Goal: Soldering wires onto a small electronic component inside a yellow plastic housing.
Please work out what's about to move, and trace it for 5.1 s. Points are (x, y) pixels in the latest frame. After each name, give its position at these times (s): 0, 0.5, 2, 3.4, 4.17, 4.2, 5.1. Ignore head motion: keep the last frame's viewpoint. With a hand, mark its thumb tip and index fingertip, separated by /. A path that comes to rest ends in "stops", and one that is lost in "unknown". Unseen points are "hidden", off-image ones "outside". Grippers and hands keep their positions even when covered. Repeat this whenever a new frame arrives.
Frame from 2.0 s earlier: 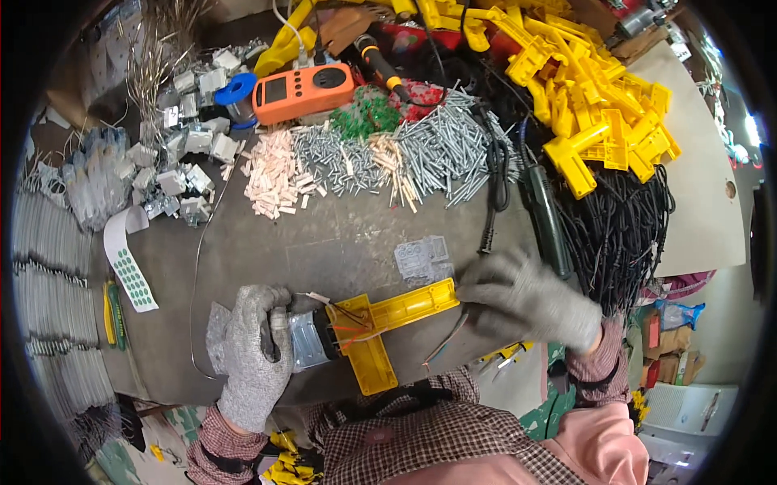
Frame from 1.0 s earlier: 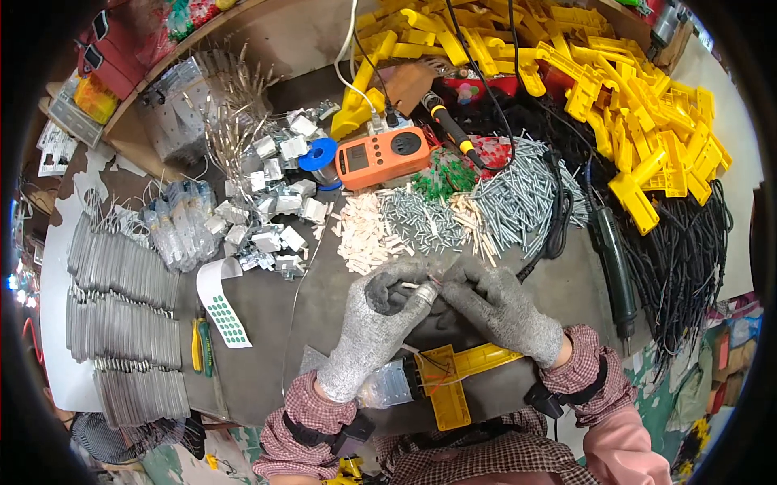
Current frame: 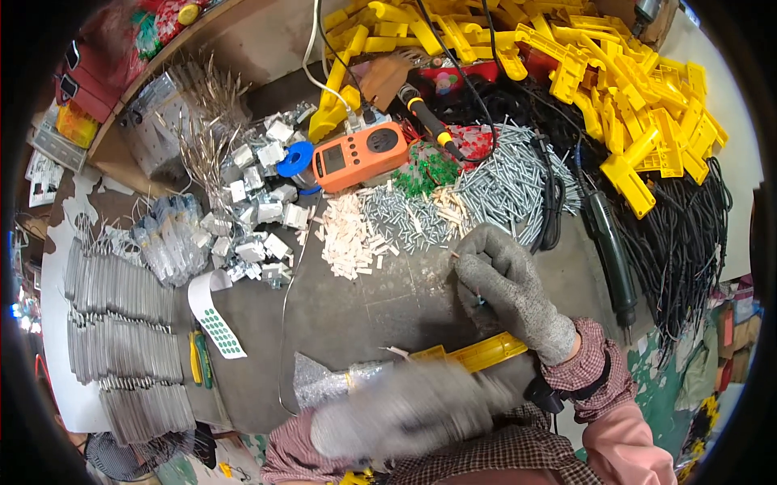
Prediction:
black power cord: (540, 242) (530, 257) (528, 251) (523, 290) (513, 290) (513, 290) (523, 279)
left hand: (418, 328)/(419, 308) (417, 312)/(425, 296) (434, 309)/(433, 296) (425, 399)/(421, 385) (404, 361)/(403, 345) (405, 362)/(405, 346) (408, 352)/(412, 340)
right hand: (461, 267)/(459, 269) (437, 308)/(435, 306) (458, 302)/(431, 239) (451, 374)/(438, 365) (425, 356)/(424, 346) (423, 359)/(423, 348) (432, 324)/(425, 320)

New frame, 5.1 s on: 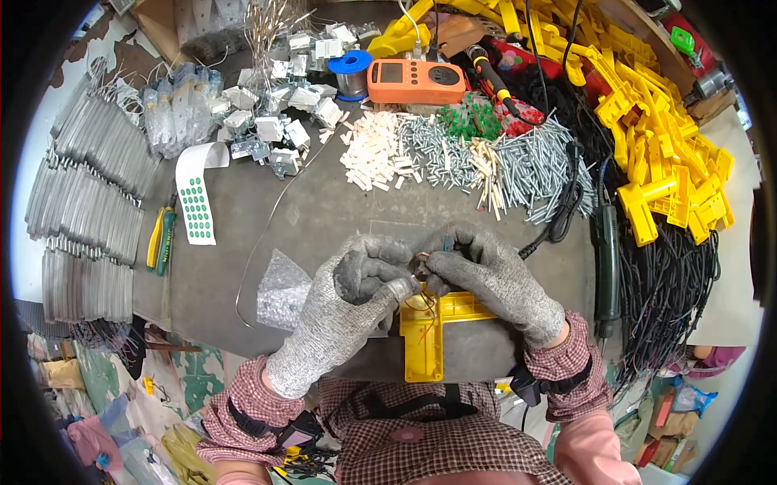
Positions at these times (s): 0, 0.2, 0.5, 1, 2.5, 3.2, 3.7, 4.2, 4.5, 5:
left hand: (403, 280)/(409, 270) (404, 289)/(403, 271) (404, 287)/(400, 265) (405, 299)/(413, 292) (400, 287)/(406, 252) (396, 310)/(430, 280) (412, 297)/(416, 277) (430, 278)/(426, 255) (410, 345)/(407, 303) (405, 290)/(392, 272)
right hand: (435, 259)/(424, 257) (429, 266)/(419, 264) (423, 288)/(420, 270) (429, 299)/(421, 274) (435, 298)/(434, 278) (434, 295)/(426, 271) (455, 285)/(445, 249) (451, 279)/(447, 258) (449, 276)/(440, 253) (431, 301)/(422, 285)

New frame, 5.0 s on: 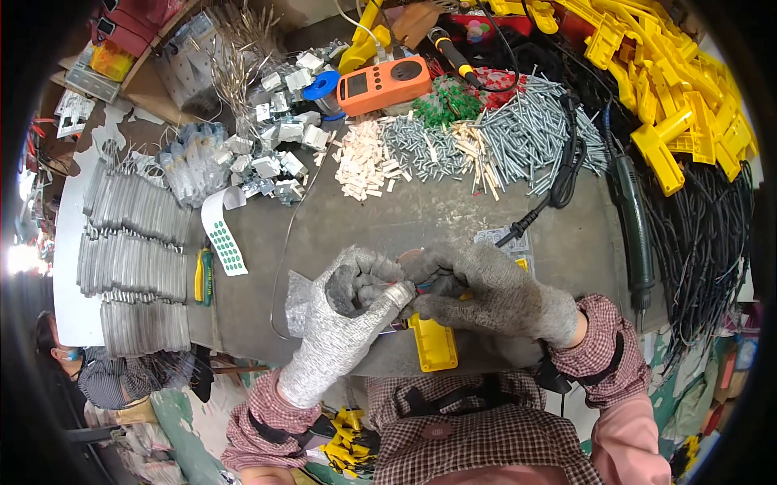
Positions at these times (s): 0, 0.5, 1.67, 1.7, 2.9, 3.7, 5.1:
left hand: (400, 289)/(388, 274) (397, 292)/(392, 297) (407, 302)/(377, 291) (399, 302)/(376, 299) (378, 172)/(375, 159) (375, 277)/(375, 265) (308, 191)/(306, 199)
right hand: (422, 296)/(415, 281) (422, 297)/(415, 281) (422, 290)/(419, 273) (423, 290)/(420, 273) (416, 281)/(417, 274) (417, 280)/(418, 266) (438, 274)/(443, 259)

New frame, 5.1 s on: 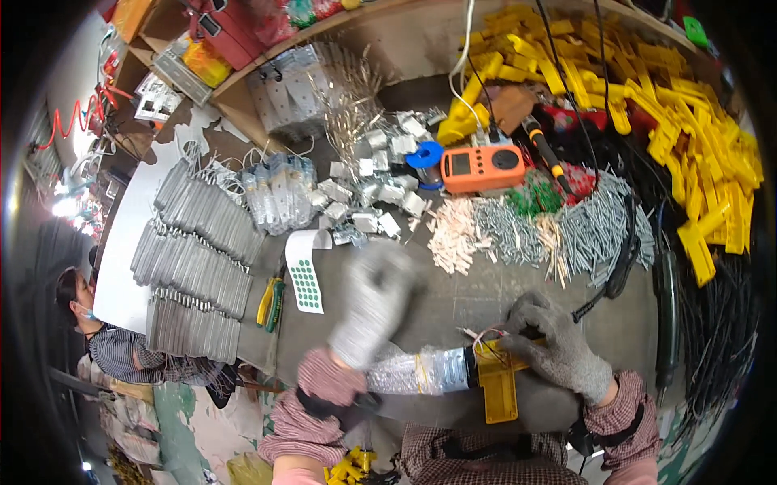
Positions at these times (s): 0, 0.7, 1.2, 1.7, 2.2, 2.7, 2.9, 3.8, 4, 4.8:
short thin wire lead: hidden hidden hidden hidden hidden hidden hidden (564, 392) (564, 378) (526, 383)
left hand: (411, 254)/(406, 259) (333, 179)/(331, 167) (258, 152)/(260, 148) (259, 149)/(278, 135) (425, 404)/(429, 362) (451, 472)/(476, 448) (449, 474)/(474, 442) (431, 374)/(451, 329) (425, 370)/(449, 327) (424, 372)/(452, 330)
right hand: (509, 344)/(516, 332) (399, 248)/(380, 224) (345, 183)/(332, 152) (319, 192)/(314, 150) (529, 425)/(516, 399) (544, 467)/(505, 453) (551, 465)/(517, 455) (602, 430)/(591, 388) (586, 423)/(580, 379) (552, 413)/(541, 387)

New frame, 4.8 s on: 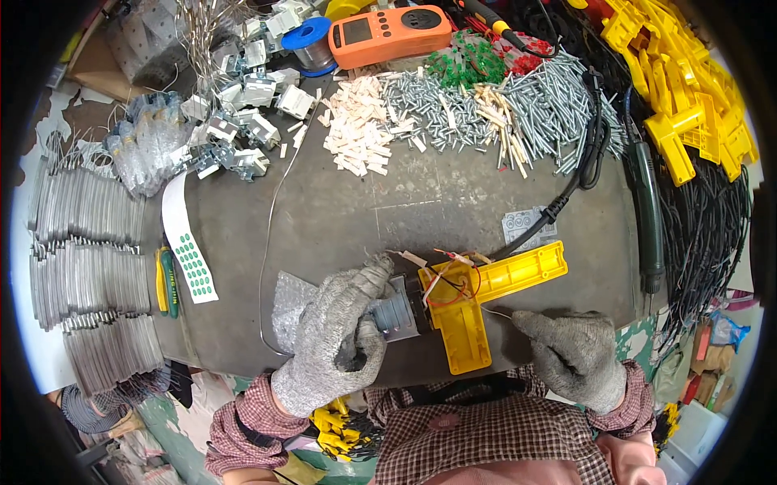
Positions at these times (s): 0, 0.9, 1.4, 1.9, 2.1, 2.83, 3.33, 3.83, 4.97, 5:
yellow plastic housing with bubble-wrapped metal head: (452, 295) (452, 295) (452, 295) (452, 295) (452, 295) (452, 295) (452, 295) (452, 295) (474, 293) (472, 294)
short thin wire lead: (500, 313) (503, 310) (510, 317) (512, 343) (512, 320) (509, 321) (525, 320) (516, 327) hidden hidden
left hand: (361, 325)/(381, 263) (369, 327)/(391, 270) (383, 337)/(404, 277) (382, 340)/(415, 277) (379, 337)/(411, 279) (383, 322)/(414, 277) (380, 334)/(412, 278) (390, 344)/(422, 283) (431, 375)/(463, 322) (435, 379)/(465, 326)
right hand: (543, 347)/(522, 317) (541, 341)/(525, 310) (544, 351)/(529, 316) (550, 356)/(534, 345) (552, 351)/(532, 324) (546, 341)/(531, 321) (568, 357)/(552, 322) (558, 358)/(540, 327) (512, 345)/(502, 309) (509, 344)/(499, 309)

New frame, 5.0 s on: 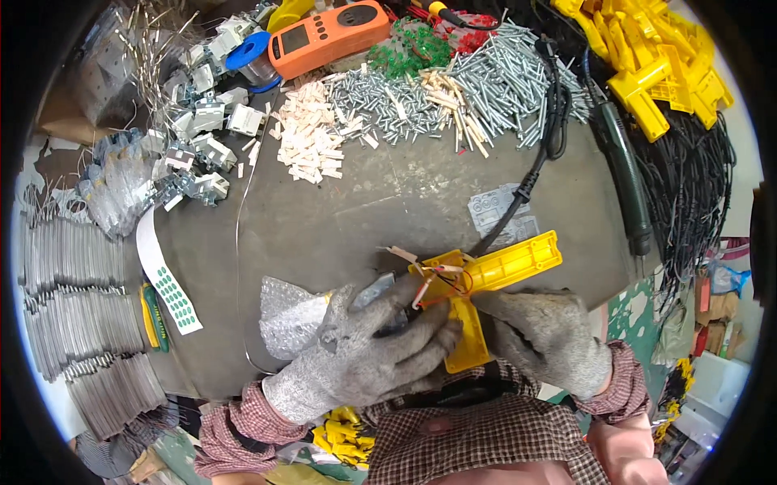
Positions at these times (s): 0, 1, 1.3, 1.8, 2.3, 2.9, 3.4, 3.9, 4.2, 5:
black and yellow soldering iron: (427, 2) (427, 2) (427, 2) (427, 2) (427, 2) (427, 2) (427, 2) (644, 165) (612, 290) (603, 283)
long strand of solder wire: (237, 234) (237, 234) (237, 234) (237, 234) (237, 234) (237, 234) (246, 313) (309, 257) (317, 275) (329, 274)
small white and metal switch: hidden (495, 358) (479, 358) (456, 358) (462, 345) (459, 337) (457, 344) stops
left hand: (424, 378)/(444, 320) (447, 378)/(446, 320) (449, 373)/(456, 293) (447, 375)/(469, 295) (458, 371)/(464, 290) (387, 385)/(387, 335) (267, 381)/(266, 360) (382, 322)/(382, 300) (386, 331)/(373, 298) (395, 323)/(379, 294)
right hand: (495, 332)/(478, 297) (486, 369)/(482, 322) (483, 371)/(455, 354) (482, 357)/(462, 338) (491, 341)/(465, 329) (487, 346)/(461, 325) (459, 60)/(462, 18) (688, 175)/(673, 157) (654, 320)/(654, 268) (637, 314)/(673, 258)

